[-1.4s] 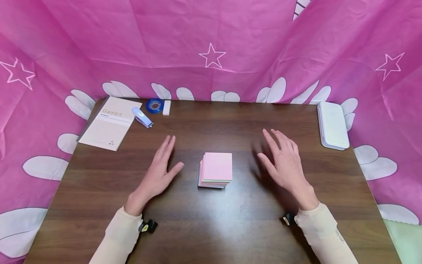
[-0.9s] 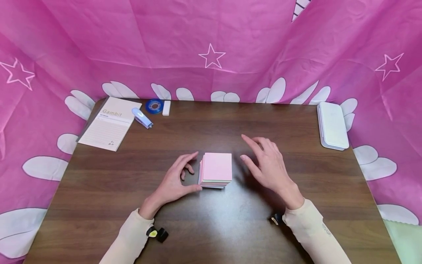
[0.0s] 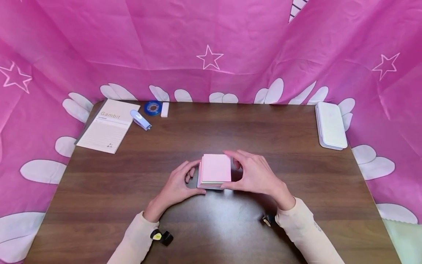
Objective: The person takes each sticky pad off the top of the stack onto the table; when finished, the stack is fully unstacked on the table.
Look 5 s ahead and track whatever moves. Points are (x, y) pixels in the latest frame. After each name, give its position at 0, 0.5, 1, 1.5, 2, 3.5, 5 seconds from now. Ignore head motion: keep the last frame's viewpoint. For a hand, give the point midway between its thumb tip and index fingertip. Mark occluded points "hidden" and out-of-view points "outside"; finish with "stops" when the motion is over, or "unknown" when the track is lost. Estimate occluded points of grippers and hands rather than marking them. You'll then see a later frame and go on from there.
pink sticky pad: (216, 168) (217, 169) (222, 163) (239, 138) (245, 130) (246, 117) (246, 117)
right hand: (215, 169) (216, 169) (220, 163) (236, 140) (242, 131) (243, 121) (213, 169)

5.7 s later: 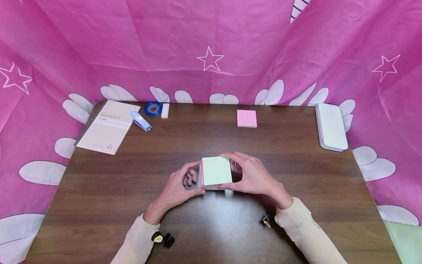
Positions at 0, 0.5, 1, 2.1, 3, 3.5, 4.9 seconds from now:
green sticky pad: (217, 171) (237, 152) (266, 132) (268, 120) stops
pink sticky pad: hidden (215, 171) (215, 171) (215, 171) (215, 171) (215, 171) (230, 158)
right hand: (214, 171) (233, 152) (261, 134) (261, 122) (254, 131) (226, 154) (226, 159)

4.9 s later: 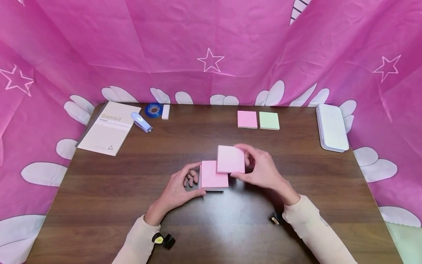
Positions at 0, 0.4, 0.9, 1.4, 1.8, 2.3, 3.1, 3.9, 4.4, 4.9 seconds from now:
pink sticky pad: (231, 159) (264, 142) (290, 136) (292, 131) (291, 122) stops
pink sticky pad: (214, 175) (214, 175) (214, 175) (214, 175) (214, 175) (214, 175) (214, 175) (215, 174) (214, 174) (235, 151)
right hand: (227, 160) (259, 144) (285, 138) (285, 136) (284, 127) (286, 123) (251, 141) (211, 174) (211, 174) (230, 153)

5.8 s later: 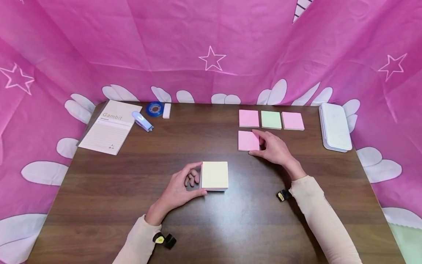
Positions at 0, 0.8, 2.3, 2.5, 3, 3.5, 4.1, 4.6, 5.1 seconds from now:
yellow sticky pad: (215, 175) (215, 175) (215, 175) (215, 174) (222, 170) (250, 154) (272, 143) stops
right hand: (243, 142) (245, 140) (211, 175) (211, 175) (218, 171) (245, 156) (266, 144) stops

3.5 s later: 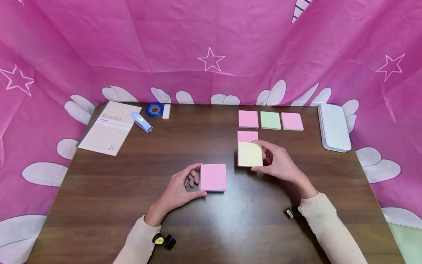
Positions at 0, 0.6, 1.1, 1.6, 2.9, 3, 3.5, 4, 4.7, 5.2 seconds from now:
yellow sticky pad: (250, 154) (272, 143) stops
pink sticky pad: (214, 177) (214, 177) (214, 177) (214, 177) (214, 177) (213, 177) (214, 177) (218, 175) (251, 161) (282, 147)
right hand: (244, 156) (266, 145) (266, 144) (267, 143) (211, 175) (210, 177) (210, 176) (215, 175) (247, 162) (276, 149)

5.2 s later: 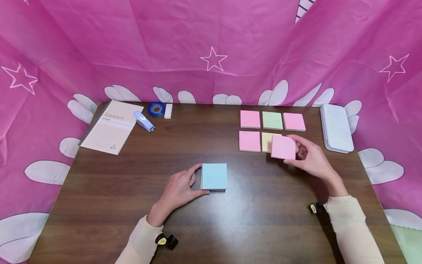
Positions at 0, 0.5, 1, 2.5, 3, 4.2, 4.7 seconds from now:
pink sticky pad: (284, 147) (299, 145) stops
blue sticky pad: (215, 176) (215, 176) (216, 173) (215, 173) (215, 173) (224, 169) (245, 166)
right hand: (278, 149) (294, 148) (294, 146) (263, 149) (233, 162) (219, 170) (240, 166)

